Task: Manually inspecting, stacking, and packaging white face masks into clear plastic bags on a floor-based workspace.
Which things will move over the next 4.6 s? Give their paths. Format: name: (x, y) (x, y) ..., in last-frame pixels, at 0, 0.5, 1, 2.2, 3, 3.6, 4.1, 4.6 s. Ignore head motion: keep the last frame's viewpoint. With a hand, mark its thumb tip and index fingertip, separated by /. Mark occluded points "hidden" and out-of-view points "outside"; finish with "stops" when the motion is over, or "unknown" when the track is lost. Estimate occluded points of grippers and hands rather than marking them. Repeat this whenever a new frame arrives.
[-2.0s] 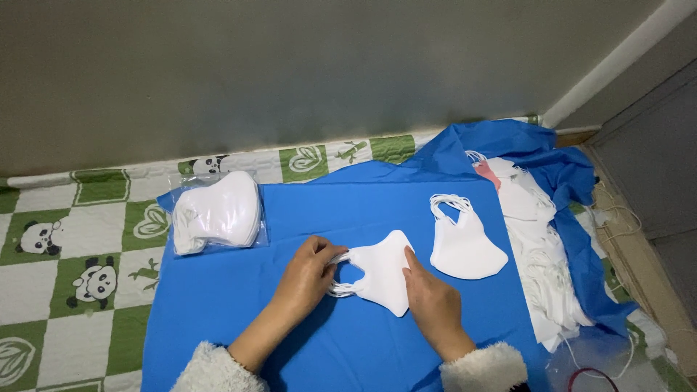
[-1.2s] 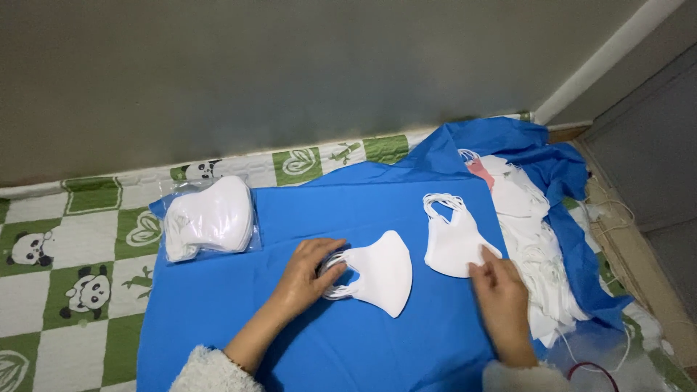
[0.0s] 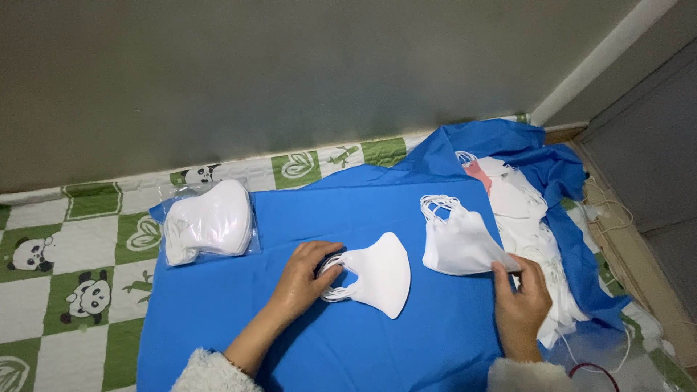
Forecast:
white face mask: (466, 244) (434, 297) (381, 285) (374, 275) (380, 271) stops
left hand: (342, 272)/(341, 247) (399, 358)/(389, 265) (359, 288)/(346, 297) (327, 275)/(344, 247) (342, 275)/(343, 247) stops
right hand: (494, 266)/(505, 260) (469, 312)/(450, 289) (411, 298)/(427, 254) (401, 274)/(400, 251) (466, 262)/(506, 246) (465, 257)/(493, 249) (469, 263)/(503, 235) (489, 261)/(511, 235)

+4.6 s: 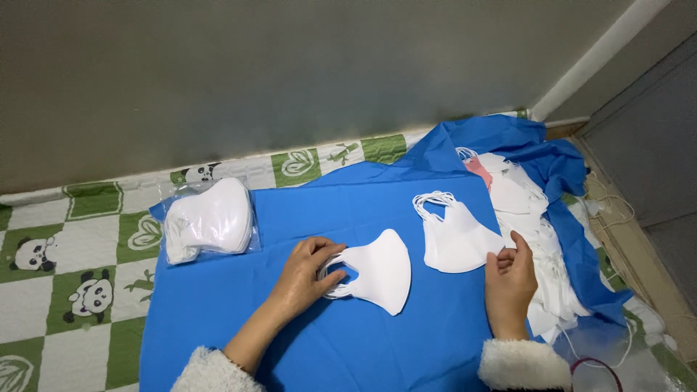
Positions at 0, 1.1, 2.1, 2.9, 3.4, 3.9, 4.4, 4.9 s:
white face mask: (464, 238) (435, 295) (470, 248) (390, 275) (378, 269) (375, 267) (378, 267) hidden
left hand: (343, 277)/(345, 249) (372, 305)/(376, 285) (365, 302)/(367, 267) (339, 273)/(345, 253) (332, 265)/(333, 248) (331, 269)/(334, 251) (340, 269)/(343, 246) (397, 303)/(380, 268)
right hand: (490, 258)/(513, 232) (470, 274)/(469, 264) (499, 256)/(496, 247) (423, 252)/(420, 237) (400, 249)/(399, 230) (395, 249)/(394, 234) (401, 249)/(405, 231) (409, 279)/(408, 252)

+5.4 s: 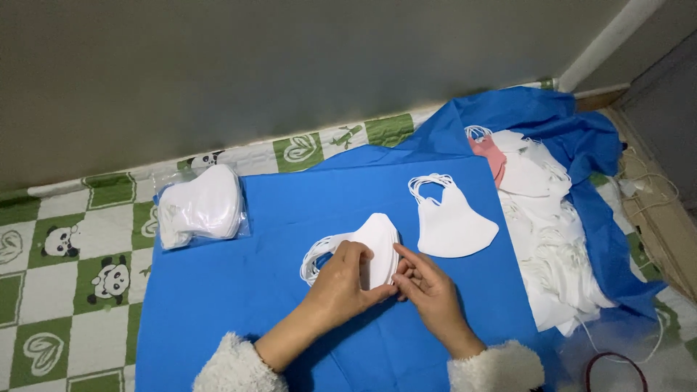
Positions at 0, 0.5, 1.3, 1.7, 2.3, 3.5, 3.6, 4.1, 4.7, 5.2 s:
stack of white face masks: (371, 252) (366, 257) (365, 254) (365, 256) (362, 254) (359, 252) (358, 251) (356, 248) (355, 247) (347, 254)
left hand: (390, 292)/(368, 256) (367, 286)/(361, 251) (381, 300)/(362, 249) (364, 291)/(358, 241) (378, 307)/(365, 268) (357, 287)/(364, 242) (357, 285)/(372, 246) (378, 299)/(369, 265) (367, 292)/(371, 262) (388, 309)/(385, 265)
right hand: (396, 279)/(393, 246) (394, 281)/(394, 247) (387, 290)/(391, 246) (387, 290)/(393, 246) (384, 291)/(393, 244) (416, 279)/(429, 237) (416, 277)/(425, 241) (404, 288)/(402, 248) (427, 272)/(424, 236) (476, 249)/(514, 228)

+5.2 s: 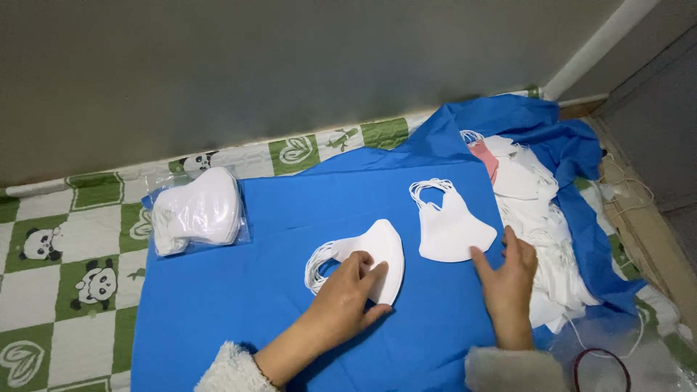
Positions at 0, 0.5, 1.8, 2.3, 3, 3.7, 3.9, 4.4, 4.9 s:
white face mask: (453, 230) (448, 232) (406, 287) (355, 272) (348, 270) (336, 271) stops
white face mask: hidden hidden (455, 227) (455, 227) (455, 227) (459, 230) (458, 229) (466, 228) (407, 262)
stack of white face masks: (374, 259) (360, 269) stops
left hand: (387, 310)/(385, 266) (389, 311)/(387, 263) (376, 318)/(361, 223) (321, 267)/(325, 248) (320, 270)/(331, 236) (327, 269)/(329, 239) (331, 269)/(329, 240) (339, 265)/(331, 227) (346, 265)/(355, 251)
right hand: (472, 250)/(508, 230) (465, 251)/(498, 217) (466, 277)/(474, 256) (406, 260)/(415, 229) (396, 261)/(387, 239) (481, 242)/(517, 225) (469, 244)/(512, 222) (496, 243)/(502, 239) (446, 266)/(459, 227)

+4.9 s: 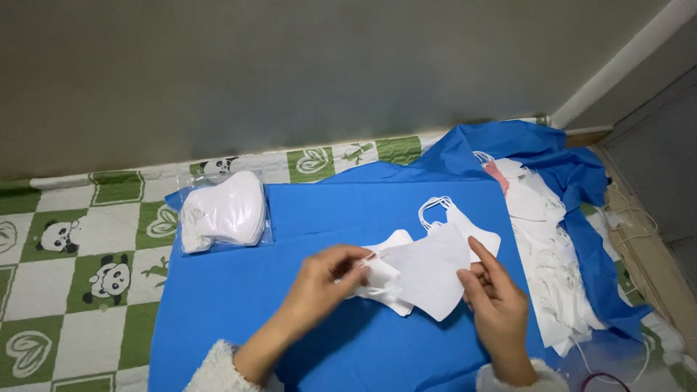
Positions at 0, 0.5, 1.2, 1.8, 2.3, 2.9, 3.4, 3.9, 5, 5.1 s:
white face mask: (427, 270) (388, 272) (384, 273) (387, 276) (387, 276) (387, 276) (387, 276) hidden hidden hidden
white face mask: (470, 233) (470, 233) (470, 233) (470, 233) (464, 245) (480, 255) (404, 275) (383, 273) stops
left hand: (364, 271)/(372, 259) (344, 262)/(344, 250) (328, 272)/(344, 250) (345, 262)/(341, 238) (348, 266)/(345, 241) (367, 277)/(366, 241) (352, 273)/(358, 253) (335, 271)/(343, 250) (345, 271)/(358, 244) (346, 266)/(355, 240)
right hand: (459, 277)/(472, 240) (415, 273)/(418, 246) (411, 275)/(405, 253) (464, 260)/(501, 239) (468, 263)/(500, 235) (506, 265)/(507, 255) (431, 282)/(446, 243) (408, 277)/(404, 256) (437, 264)/(440, 247) (471, 258)/(482, 240)

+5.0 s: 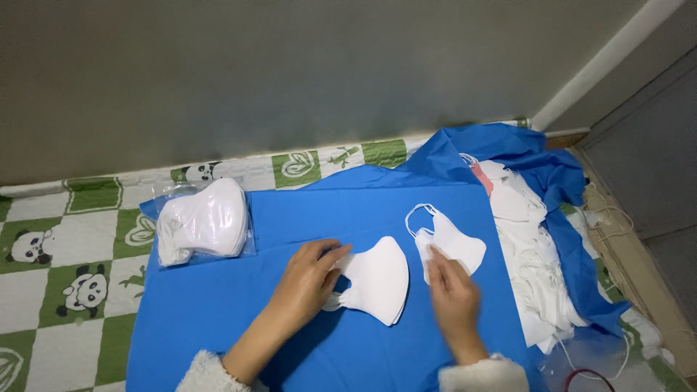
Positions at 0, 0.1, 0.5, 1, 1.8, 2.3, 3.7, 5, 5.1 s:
white face mask: (452, 245) (452, 245) (452, 245) (448, 248) (432, 307) (383, 283) (374, 277) (373, 265) (373, 265)
white face mask: hidden hidden hidden hidden (456, 249) (456, 249) (456, 249) (426, 310) (415, 303)
left hand: (336, 276)/(349, 249) (337, 271)/(346, 245) (343, 271)/(350, 246) (346, 272)/(351, 247) (387, 320)/(372, 242) (335, 266)/(340, 252) (323, 277)/(334, 250) (384, 328)/(371, 241) (371, 308)/(382, 287)
right hand: (428, 266)/(431, 249) (461, 259)/(471, 241) (452, 262)/(489, 239) (453, 263)/(485, 237) (461, 299)/(489, 282) (409, 282)/(411, 254) (403, 274)/(406, 254) (458, 305)/(490, 258) (450, 295)/(476, 257)

